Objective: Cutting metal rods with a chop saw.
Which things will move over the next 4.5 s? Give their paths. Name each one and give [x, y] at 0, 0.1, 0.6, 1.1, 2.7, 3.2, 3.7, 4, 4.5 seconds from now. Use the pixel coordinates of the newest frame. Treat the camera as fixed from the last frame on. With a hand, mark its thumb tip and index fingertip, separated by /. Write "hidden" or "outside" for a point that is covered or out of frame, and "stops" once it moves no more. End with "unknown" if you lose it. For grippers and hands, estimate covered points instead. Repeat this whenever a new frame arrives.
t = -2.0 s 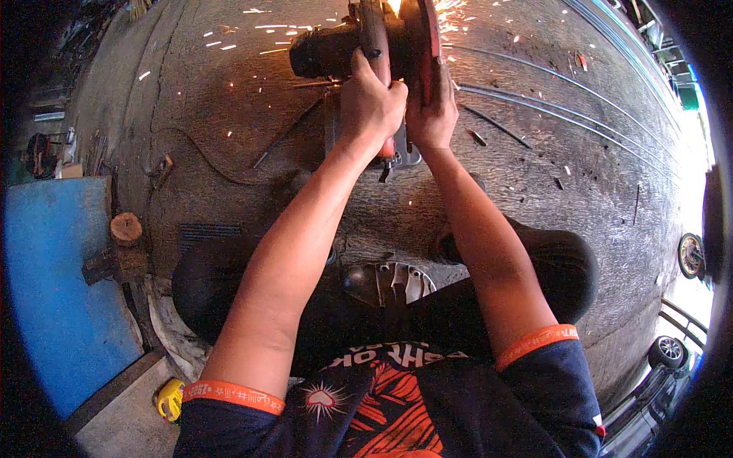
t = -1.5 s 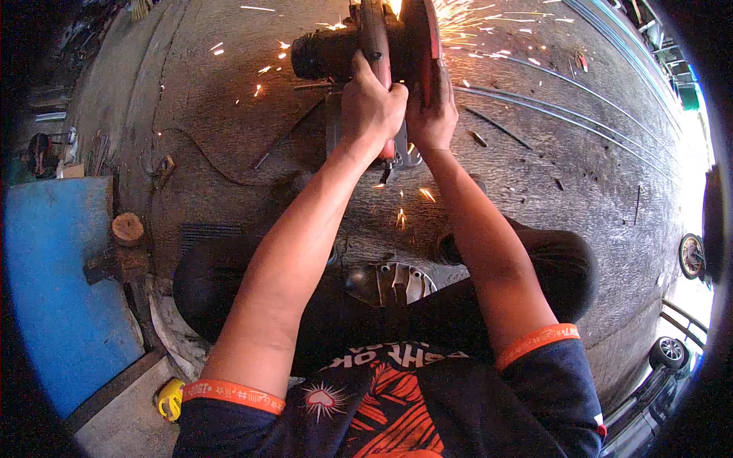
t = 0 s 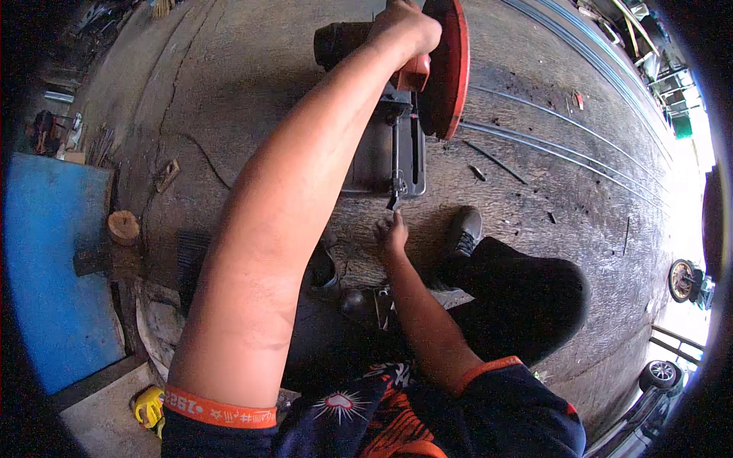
red chop saw: [412, 74] [411, 76] [411, 83] [411, 86] [407, 87] [410, 91] [406, 89] [409, 92] [405, 87]
right hand: [397, 208]/[394, 210] [396, 208]/[381, 209] [378, 206]/[386, 202] [340, 263]/[343, 254] [408, 203]/[407, 202] [346, 246]/[348, 236] [404, 207]/[399, 204] [370, 233]/[370, 227] [391, 211]/[388, 207]

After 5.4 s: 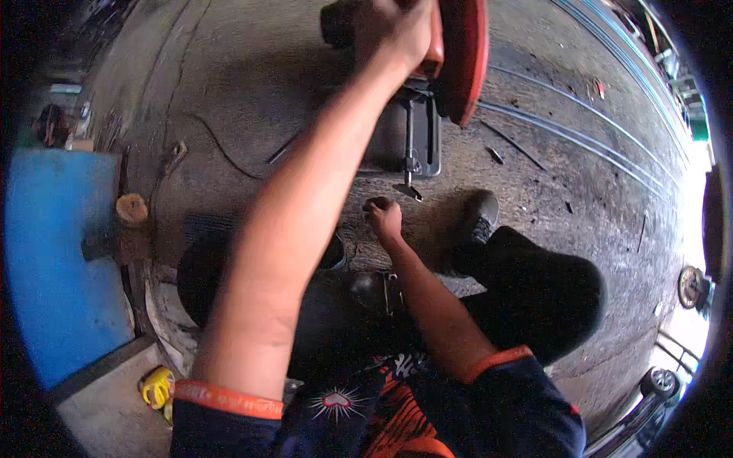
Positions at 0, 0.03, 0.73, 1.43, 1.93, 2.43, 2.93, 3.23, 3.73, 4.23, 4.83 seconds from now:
short metal rod: [338, 88] [338, 88] [367, 92] [297, 99] outside outside outside outside outside outside outside
left hand: [418, 7]/outside [397, 12]/[384, 13] [356, 98]/[358, 109] [269, 104]/[275, 104] [159, 27]/[185, 17] outside outside outside outside outside outside
right hand: [373, 204]/[374, 203] [370, 199]/[370, 198] [362, 103]/[374, 103] [308, 113]/[307, 113] outside outside outside outside outside outside outside

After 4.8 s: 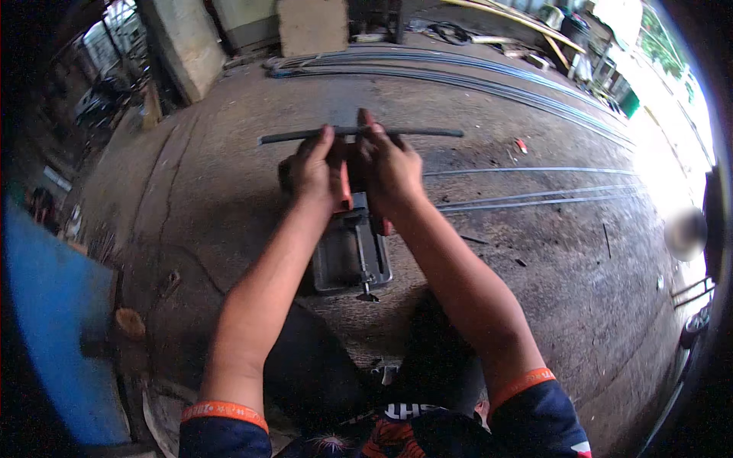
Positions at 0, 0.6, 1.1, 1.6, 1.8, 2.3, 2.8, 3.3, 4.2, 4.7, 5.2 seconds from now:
red chop saw: [353, 197] [353, 197] [363, 185] [358, 190] stops
short metal rod: [361, 131] [377, 150] [406, 263] [387, 262] [388, 262] [385, 267] [383, 269] [384, 268] [391, 273] [390, 274] [393, 267]
left hand: [326, 131]/[332, 134] [383, 165]/[376, 153] [331, 144]/[327, 148] [336, 150]/[326, 154] [334, 150]/[326, 154] [333, 146]/[327, 148] stops
right hand: [376, 129]/[369, 129] [385, 180]/[380, 159] [410, 245]/[401, 249] [388, 255]/[380, 262] [390, 253]/[382, 261] [381, 257]/[375, 264] [378, 258]/[374, 263] [380, 257]/[378, 260] [384, 259]/[386, 255] [384, 257]/[384, 255] [389, 253]/[382, 258]

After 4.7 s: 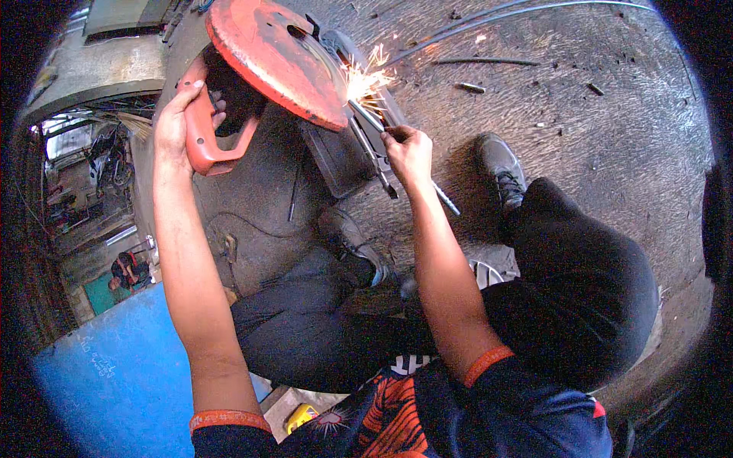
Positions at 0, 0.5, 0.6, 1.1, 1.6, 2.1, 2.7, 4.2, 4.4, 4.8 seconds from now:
short metal rod: [404, 153] [406, 141] [405, 143] [401, 145] [400, 148] [404, 155] [399, 142] [395, 152] [396, 152] [385, 153]
right hand: [385, 135]/[388, 130] [391, 126]/[388, 134] [392, 127]/[389, 137] [382, 130]/[382, 139] [382, 134]/[385, 132] [382, 134]/[384, 129] [396, 129]/[390, 134] [379, 141]/[384, 137] [388, 137]/[385, 141] [386, 140]/[375, 151]

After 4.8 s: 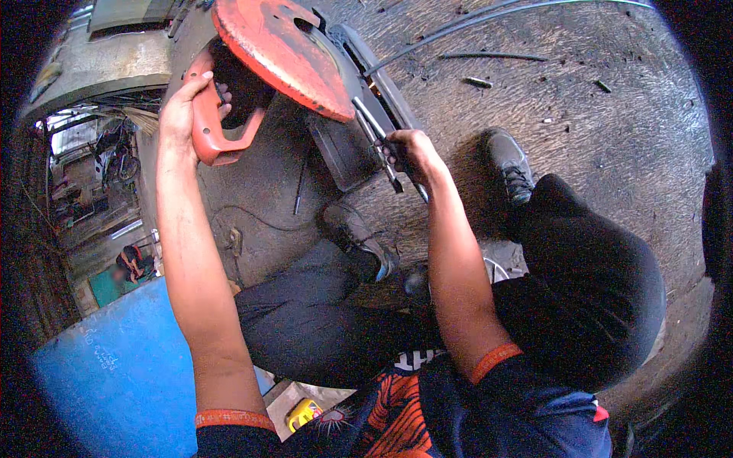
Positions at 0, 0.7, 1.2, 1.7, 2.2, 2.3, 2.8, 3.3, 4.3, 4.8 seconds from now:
short metal rod: [392, 147] [396, 146] [403, 146] [396, 148] [397, 150] [397, 150] [406, 156] [397, 148] [417, 12] [457, 82]
right hand: [393, 134]/[381, 144] [385, 138]/[386, 136] [397, 127]/[389, 135] [385, 137]/[383, 140] [380, 141]/[387, 140] [380, 142]/[388, 138] [402, 130]/[386, 136] [389, 135]/[386, 138] [408, 27]/[416, 24] [430, 74]/[435, 91]

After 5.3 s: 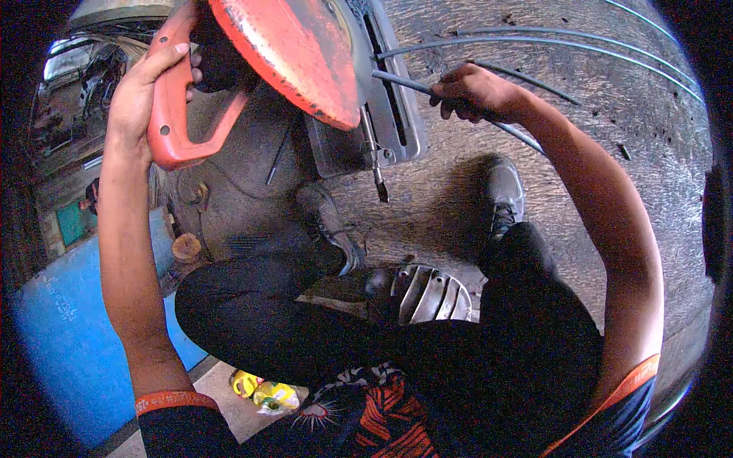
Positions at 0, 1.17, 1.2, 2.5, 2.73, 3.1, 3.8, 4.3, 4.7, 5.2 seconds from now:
short metal rod: [460, 103] [444, 103] [445, 103] [451, 120] [449, 103] [464, 75] [457, 69] [464, 80] [451, 104] [447, 123]
right hand: [432, 90]/[437, 106] [413, 99]/[424, 105] [412, 99]/[423, 104] [419, 106]/[419, 115] [422, 100]/[427, 106] [425, 78]/[431, 75] [435, 74]/[431, 70] [428, 77]/[438, 75] [423, 98]/[427, 97] [415, 114]/[418, 109]

